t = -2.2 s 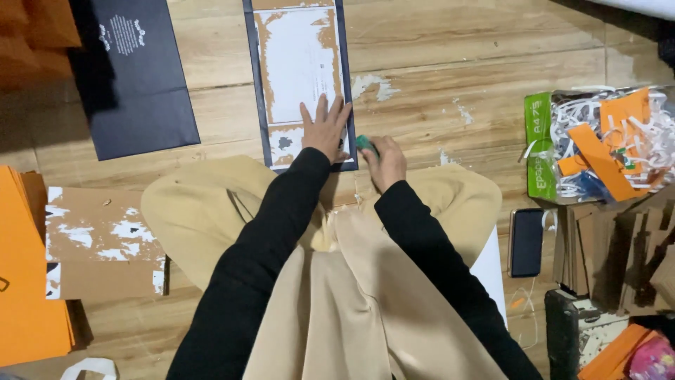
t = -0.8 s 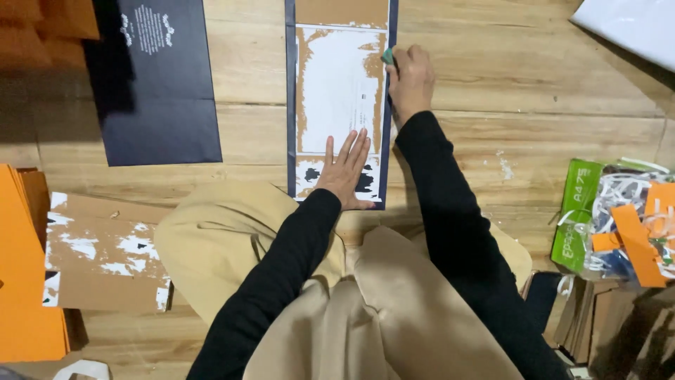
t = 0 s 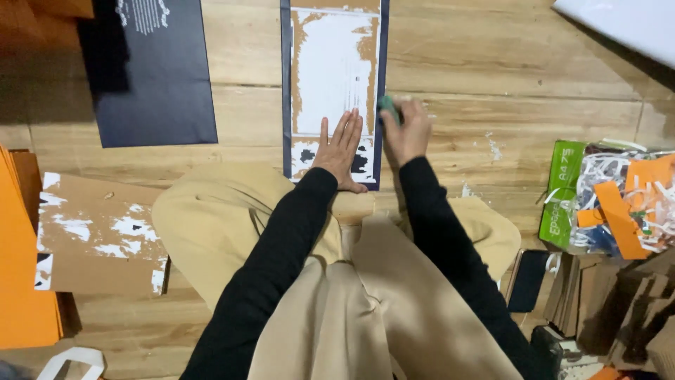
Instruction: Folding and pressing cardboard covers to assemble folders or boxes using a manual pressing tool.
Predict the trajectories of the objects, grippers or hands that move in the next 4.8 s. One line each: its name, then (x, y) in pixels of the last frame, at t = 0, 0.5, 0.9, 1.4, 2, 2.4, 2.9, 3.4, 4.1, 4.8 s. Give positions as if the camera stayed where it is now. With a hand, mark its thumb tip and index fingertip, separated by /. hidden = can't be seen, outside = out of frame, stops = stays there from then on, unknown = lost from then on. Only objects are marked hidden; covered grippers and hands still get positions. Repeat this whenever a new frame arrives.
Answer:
small green pressing tool: (388, 106) (370, 164) (371, 162) (372, 87) (377, 59) (394, 13) outside (392, 16) (389, 34) (294, 102)
left hand: (366, 189)/(362, 120) (366, 189)/(367, 119) (366, 192)/(373, 121) (367, 189)/(381, 132) (365, 181)/(382, 131) (366, 193)/(383, 128) (367, 191)/(382, 127) (367, 190)/(382, 128) (366, 186)/(382, 129) (368, 186)/(371, 138)
right hand: (377, 118)/(388, 107) (370, 167)/(377, 156) (368, 166)/(374, 157) (369, 94)/(378, 84) (373, 65)/(383, 57) (389, 18)/(395, 18) (382, 13)/(391, 12) (380, 28)/(390, 24) (382, 44)/(393, 39) (294, 101)/(295, 95)

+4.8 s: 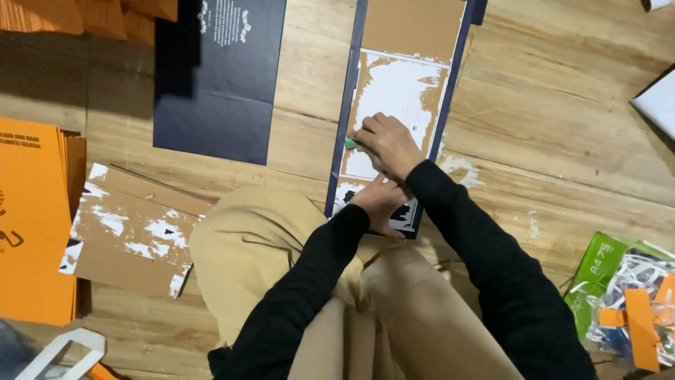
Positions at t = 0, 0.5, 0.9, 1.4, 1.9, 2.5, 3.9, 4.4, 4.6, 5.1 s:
small green pressing tool: (351, 142) (494, 164) (549, 245) stops
navy cover with white and brown lining: (397, 111) (393, 120) (381, 124) (282, 92) (282, 62) (307, 56) (419, 185) (426, 159) (394, 202) (491, 252)
navy cover with black-patched lining: (221, 47) (221, 47) (221, 47) (221, 47) (221, 47) outside (433, 175) (450, 149) (413, 231) (416, 364)
left hand: (403, 240)/(416, 191) (413, 237)/(431, 188) (366, 166)/(320, 143) (186, 84)/(233, 89) (215, 97)/(173, 92) (273, 95)/(254, 82) (318, 150)/(303, 111) (414, 271)/(367, 193) (458, 342)/(430, 296) (339, 324)/(359, 305)
right hand: (353, 145)/(355, 138) (473, 179)/(476, 176) (393, 184)/(404, 184) (251, 160)/(275, 111) (289, 137)/(320, 118) (429, 149)/(456, 131) (483, 235)/(501, 223) (476, 241)/(483, 240) (425, 274)/(430, 267) (519, 281)/(468, 249)

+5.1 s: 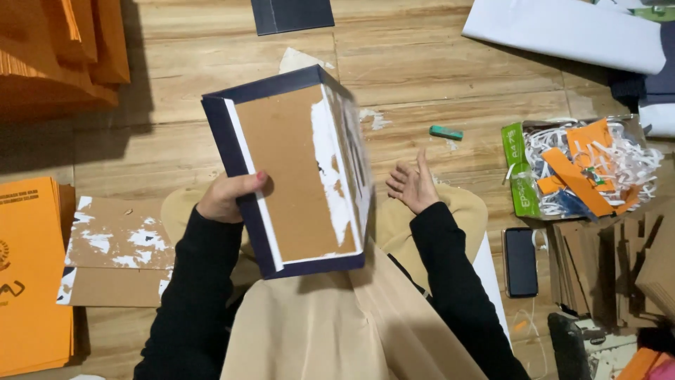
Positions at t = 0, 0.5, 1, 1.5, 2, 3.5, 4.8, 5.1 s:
small green pressing tool: (446, 133) (446, 133) (446, 133) (437, 138) (459, 150) stops
navy cover with white and brown lining: (329, 76) (355, 54) (343, 55) hidden hidden hidden hidden hidden
navy cover with black-patched lining: (316, 169) (351, 106) (341, 106) (321, 148) (290, 128) (161, 109) stops
glossy white-backed wrapping sheets: (567, 34) (567, 34) (567, 34) (567, 34) (567, 34) (567, 34) (360, 95) (364, 92)
left hand: (264, 179)/(277, 164) (242, 117)/(246, 100) (251, 107)/(246, 103) (260, 130)/(237, 121) (225, 122)/(214, 117) (413, 33)/(411, 23) (248, 101)/(249, 107) (240, 76)/(239, 81)
right hand: (423, 150)/(395, 164) (449, 129)/(459, 123) (422, 126)/(423, 123) (435, 111)/(439, 124) (391, 116)/(400, 111) (476, 93)/(477, 89) (429, 101)/(416, 97) (455, 84)/(456, 78)

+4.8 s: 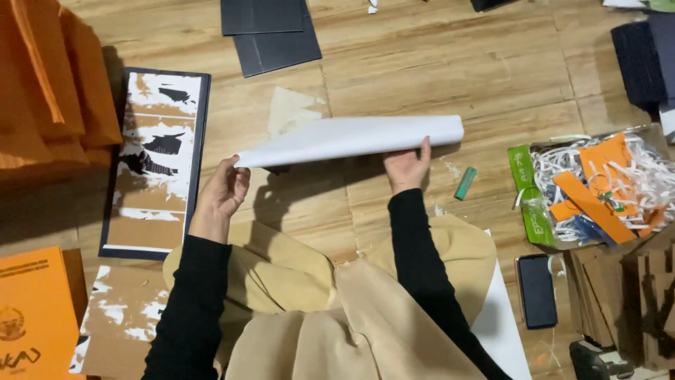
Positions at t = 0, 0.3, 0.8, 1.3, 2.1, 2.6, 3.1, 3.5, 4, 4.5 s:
glossy white-backed wrapping sheets: (353, 139) (356, 137) (358, 88) (355, 144) (354, 155) (350, 160) (355, 155) stops
left hand: (238, 158)/(240, 162) (228, 132)/(227, 137) (249, 114)/(248, 118) (258, 178)/(259, 181) (314, 199)/(294, 203) (323, 211)/(285, 207) (361, 220)/(358, 198) (329, 167)/(331, 150) (323, 151)/(338, 112) (346, 148)/(367, 121)
right hand: (428, 136)/(414, 130) (453, 119)/(454, 112) (437, 102)/(448, 108) (427, 176)/(444, 169) (408, 190)/(435, 191) (404, 197)/(437, 199) (434, 192)/(452, 196) (435, 183)/(436, 167) (390, 134)/(378, 114) (434, 105)/(450, 102)

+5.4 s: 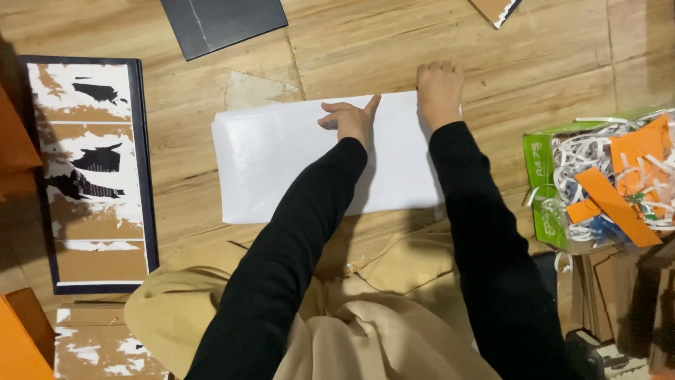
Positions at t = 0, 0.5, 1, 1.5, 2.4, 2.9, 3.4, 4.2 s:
small green pressing tool: hidden (478, 171) (508, 191) stops
brown cardboard panel with black and white edge: (105, 348) (105, 348) (105, 348) (105, 348) (105, 348) (125, 353) (55, 366) (368, 123)
brown cardboard panel with torn white edge: hidden hidden hidden hidden hidden hidden outside (363, 138)
left hand: (346, 127)/(379, 94) (348, 166)/(349, 138) (344, 197)/(342, 163) (249, 224)/(231, 208) (124, 347)/(61, 348) (116, 341)/(73, 337) outside (226, 224)/(181, 180)
right hand: (419, 96)/(423, 83) (466, 170)/(488, 157) (438, 202)/(437, 186) (436, 215)/(446, 206) (431, 214)/(448, 196) (429, 208)/(438, 196) (402, 216)/(396, 209) (415, 153)/(441, 139)

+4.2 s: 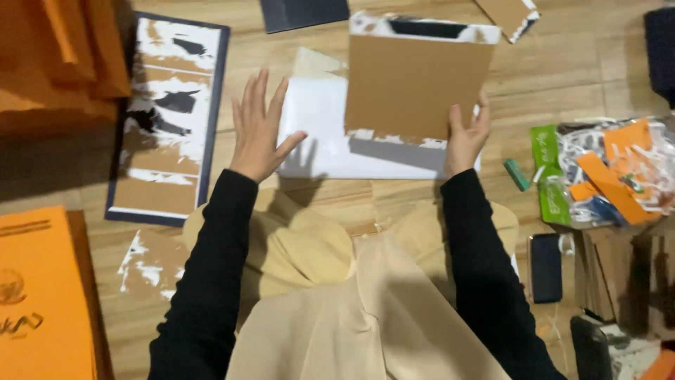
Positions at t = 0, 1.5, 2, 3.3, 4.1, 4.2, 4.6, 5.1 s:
brown cardboard panel with black and white edge: (417, 81) (519, 68) (518, 67) (448, 60) (374, 126) stops
brown cardboard panel with torn white edge: (417, 84) (517, 72) (516, 71) (522, 87) stops
left hand: (306, 131)/(285, 82) (316, 145)/(307, 116) (324, 143)/(316, 115) (399, 60)/(395, 60) (329, 146)/(325, 142) stops
right hand: (454, 104)/(477, 92) (517, 83)/(561, 95) (520, 79)/(558, 96) (497, 80)/(513, 67) (415, 139)/(423, 128) stops

